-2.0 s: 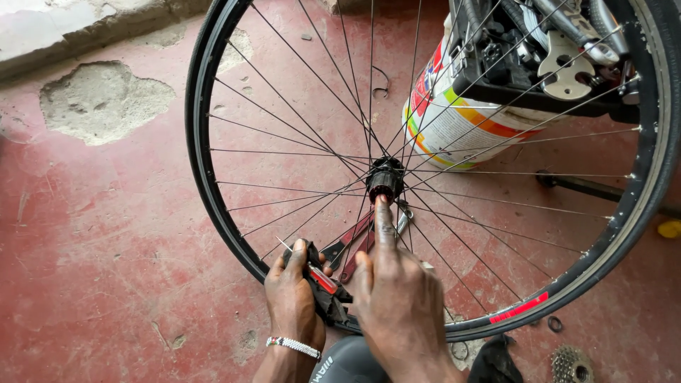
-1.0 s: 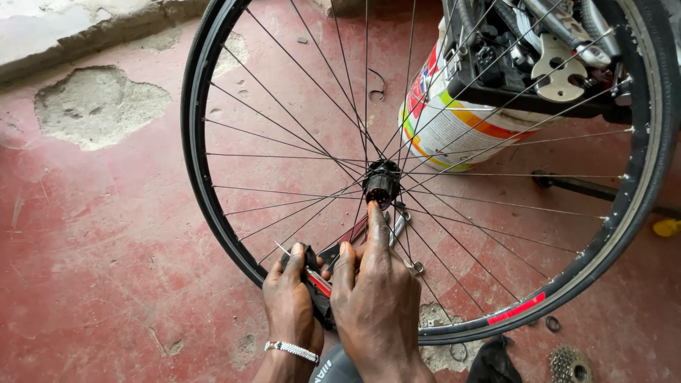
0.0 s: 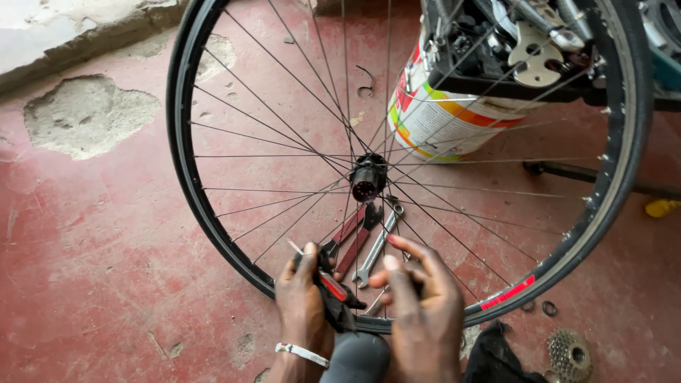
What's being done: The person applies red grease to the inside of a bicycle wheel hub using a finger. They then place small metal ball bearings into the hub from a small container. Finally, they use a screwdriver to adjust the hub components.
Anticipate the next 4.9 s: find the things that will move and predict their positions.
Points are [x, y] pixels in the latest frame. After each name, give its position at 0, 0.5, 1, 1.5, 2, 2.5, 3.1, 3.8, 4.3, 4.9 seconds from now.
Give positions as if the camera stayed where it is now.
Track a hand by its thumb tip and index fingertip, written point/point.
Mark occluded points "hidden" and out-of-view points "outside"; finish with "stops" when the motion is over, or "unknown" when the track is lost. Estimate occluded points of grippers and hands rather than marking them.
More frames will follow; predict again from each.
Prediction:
small red-handled screwdriver: [325, 279] [448, 382] outside outside outside [388, 336] [321, 284] [321, 286] [321, 285] [347, 254]
small black rag: [335, 301] outside outside outside outside [385, 366] [326, 306] [327, 309] [327, 307] [332, 280]
left hand: [311, 244]/[317, 253] [465, 350]/[463, 358] [461, 360]/[458, 370] [454, 355]/[458, 365] [448, 350]/[445, 357] [393, 296]/[389, 315] [311, 253]/[318, 259] [309, 253]/[316, 263] [308, 250]/[318, 262] [326, 231]/[342, 217]
right hand: [389, 260]/[390, 239] outside outside outside outside [454, 338]/[432, 309] [391, 230]/[360, 178] [403, 239]/[368, 190] [370, 282]/[367, 226] [335, 271]/[346, 273]

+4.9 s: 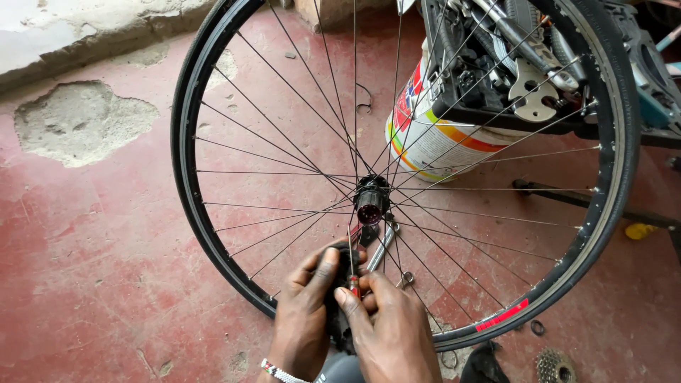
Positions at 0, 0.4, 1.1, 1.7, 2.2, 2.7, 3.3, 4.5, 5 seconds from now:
small red-handled screwdriver: [353, 277] [361, 256] [362, 262] [371, 266] [367, 265] [381, 263] [343, 279] hidden outside
small black rag: [338, 303] [332, 296] [318, 291] [323, 294] [318, 293] [317, 294] [337, 297] [392, 288] [506, 343]
left hand: [335, 254]/[348, 240] [316, 245]/[331, 246] [302, 243]/[318, 243] [308, 247]/[324, 250] [303, 247]/[319, 255] [301, 248]/[314, 255] [341, 250]/[350, 243] [411, 293]/[399, 247] [560, 363]/[563, 359]
right hand: [342, 294]/[351, 295] [335, 264]/[340, 275] [359, 253]/[340, 271] [372, 252]/[354, 267] [359, 243]/[347, 261] [357, 248]/[351, 264] [352, 277]/[353, 289] [417, 306]/[419, 289] outside

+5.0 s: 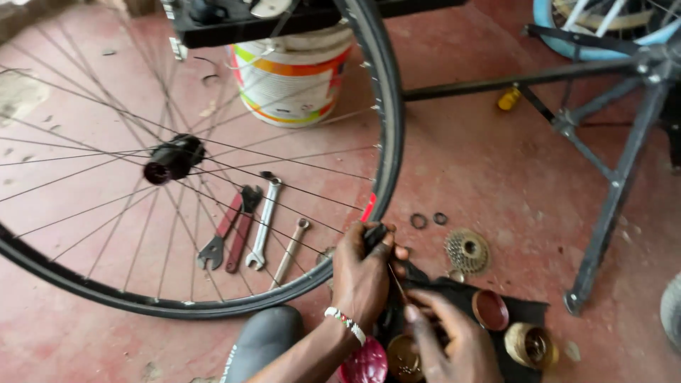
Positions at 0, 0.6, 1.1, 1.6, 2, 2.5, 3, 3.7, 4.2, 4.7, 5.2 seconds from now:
black bicycle wheel: [177, 157] [177, 157] [177, 157] [177, 157] [177, 157] [161, 160] outside [555, 52] hidden outside hidden
small black rag: [377, 243] [429, 311] [476, 371] [476, 371] [476, 371] [476, 371] [476, 371] hidden hidden hidden hidden
left hand: [390, 237]/[391, 232] outside/[536, 374] [219, 216]/[97, 152] [215, 218]/[151, 159] [209, 195]/[152, 143] [211, 167]/[138, 143] unknown
right hand: [411, 311]/[403, 294] outside outside/[367, 353] [412, 375]/[425, 353] [405, 364]/[415, 341] [390, 342]/[418, 332] outside/[429, 346] unknown

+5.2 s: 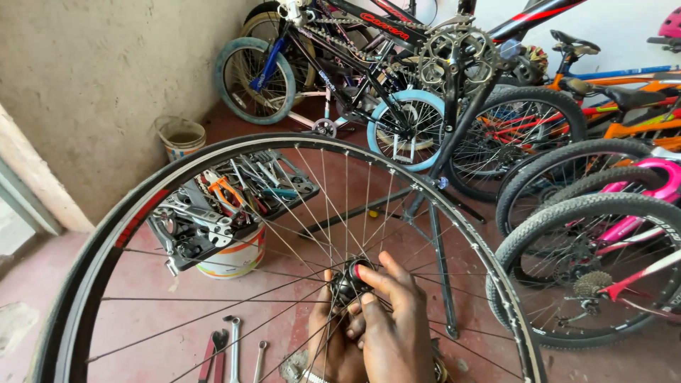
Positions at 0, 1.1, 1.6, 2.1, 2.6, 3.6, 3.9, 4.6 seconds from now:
black bicycle wheel: [353, 279] [424, 244] [387, 278] [395, 276] [393, 274] [398, 267] [400, 278] [382, 276]
left hand: [345, 275]/[380, 286] [250, 211]/[259, 221] [379, 309]/[374, 267] [377, 300]/[369, 269] [391, 287]/[374, 280] [383, 274]/[380, 245] [383, 260]/[380, 245] [352, 259]/[369, 265]
right hand: [375, 299]/[357, 266] [424, 270]/[435, 194] [406, 297]/[384, 252] [390, 301]/[394, 262] [386, 287]/[389, 272] [435, 230]/[441, 197] [395, 217]/[389, 183] [390, 294]/[386, 261]

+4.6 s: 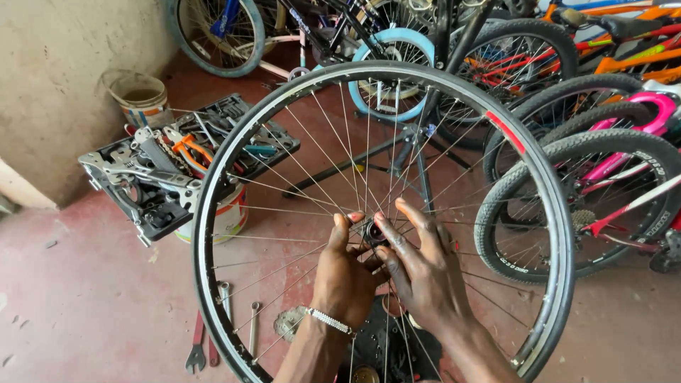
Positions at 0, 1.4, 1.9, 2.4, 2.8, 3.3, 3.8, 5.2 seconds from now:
black bicycle wheel: [375, 231] [322, 222] [314, 219] [326, 219] [324, 221] [323, 223] [323, 223] [329, 235]
left hand: [339, 215]/[359, 221] [308, 203]/[309, 206] [288, 196]/[301, 200] [290, 200]/[311, 206] [295, 201]/[316, 208] [296, 202]/[316, 210] [295, 202]/[315, 211] [310, 205]/[320, 210]
right hand: [385, 250]/[379, 215] outside/[354, 356] unknown

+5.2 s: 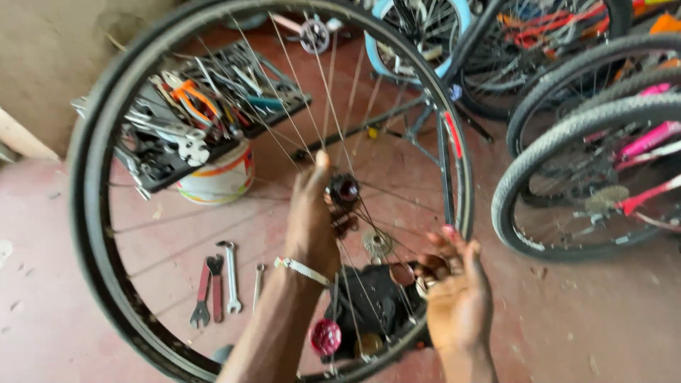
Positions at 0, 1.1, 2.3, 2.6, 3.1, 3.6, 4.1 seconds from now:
black bicycle wheel: [342, 191] [318, 181] [344, 233] [339, 239] [341, 239] [331, 233] [324, 225]
brown lid holding ball bearings: [368, 345] hidden [360, 215] [353, 218] [355, 218] [349, 211] [346, 197]
left hand: [320, 152]/[331, 163] [302, 150]/[304, 155] [334, 161]/[370, 189] [330, 170]/[362, 196] [338, 170]/[345, 198] [326, 164]/[350, 193] [315, 160]/[355, 178]

